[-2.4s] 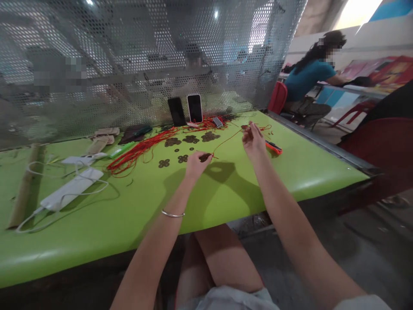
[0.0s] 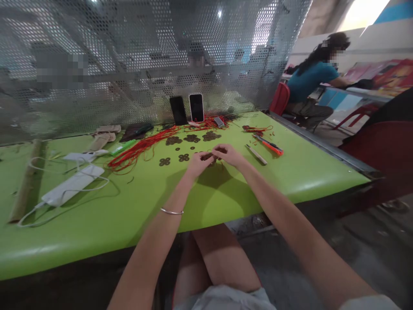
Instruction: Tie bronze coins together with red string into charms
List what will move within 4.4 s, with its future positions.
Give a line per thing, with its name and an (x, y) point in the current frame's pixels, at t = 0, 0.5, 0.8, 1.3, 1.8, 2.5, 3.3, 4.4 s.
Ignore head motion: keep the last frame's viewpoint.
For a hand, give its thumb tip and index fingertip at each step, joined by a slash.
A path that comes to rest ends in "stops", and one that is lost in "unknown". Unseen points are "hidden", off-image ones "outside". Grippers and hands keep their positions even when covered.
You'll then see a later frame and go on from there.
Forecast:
left hand: (219, 157)/(217, 160) (215, 155)/(215, 156) (213, 154)/(212, 154) (208, 150)/(209, 151) (207, 149)/(208, 150) (216, 155)/(217, 155) (214, 153)/(214, 154) (210, 151)/(210, 152)

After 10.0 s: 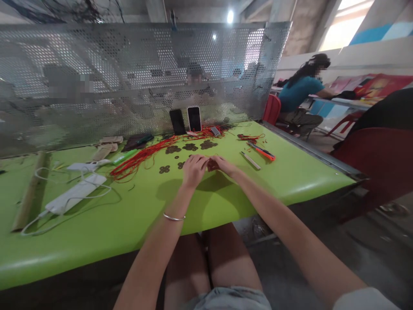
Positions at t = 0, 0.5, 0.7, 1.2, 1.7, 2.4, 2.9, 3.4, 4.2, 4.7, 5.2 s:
bronze coin charm with red string: (210, 164) (212, 163) (212, 163) (210, 164) (206, 166) (206, 166) (205, 166) (204, 167) (202, 169) (199, 166) (203, 164)
right hand: (209, 157)/(208, 165) (210, 156)/(211, 160) (210, 155)/(211, 160) (209, 157)/(212, 161) (209, 156)/(214, 163) (208, 159)/(211, 165) (208, 158)/(211, 164) (209, 159)/(211, 165) (205, 161)/(206, 167) (206, 165)/(207, 171) (209, 157)/(211, 164)

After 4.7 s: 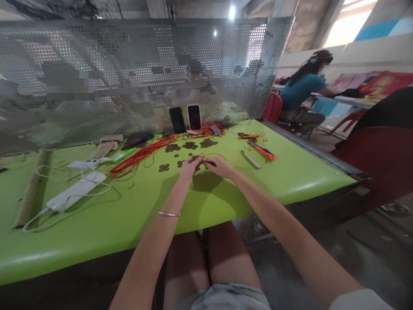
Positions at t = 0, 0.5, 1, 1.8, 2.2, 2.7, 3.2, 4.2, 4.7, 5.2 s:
left hand: (205, 157)/(203, 160) (210, 160)/(210, 162) (213, 161)/(213, 162) (209, 160)/(209, 161) stops
right hand: (205, 164)/(207, 169) (208, 156)/(211, 163) (210, 153)/(212, 160) (208, 158)/(207, 157) (208, 158)/(206, 158) (209, 160)/(207, 159) (208, 162)/(208, 162) (207, 161)/(207, 161) (208, 159)/(208, 161) (207, 160)/(205, 159)

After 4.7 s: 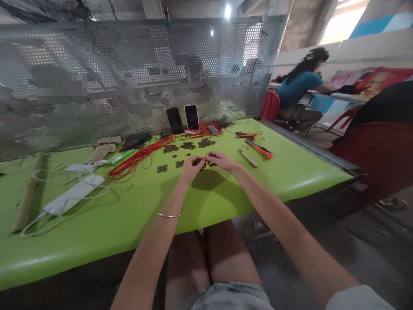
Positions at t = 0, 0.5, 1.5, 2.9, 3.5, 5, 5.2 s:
left hand: (207, 160)/(206, 162) (206, 161)/(206, 163) (208, 162)/(206, 163) (202, 157)/(201, 160) (199, 155)/(200, 158) (202, 158)/(202, 161) (204, 159)/(203, 162)

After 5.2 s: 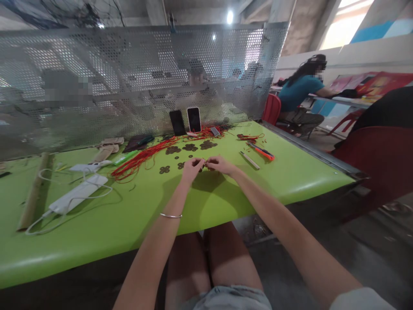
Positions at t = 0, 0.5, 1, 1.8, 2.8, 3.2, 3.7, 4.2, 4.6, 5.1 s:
bronze coin charm with red string: (199, 164) (199, 165) (202, 166) (199, 164) (201, 164) (199, 164) (199, 163) (199, 163) (207, 165) (209, 165)

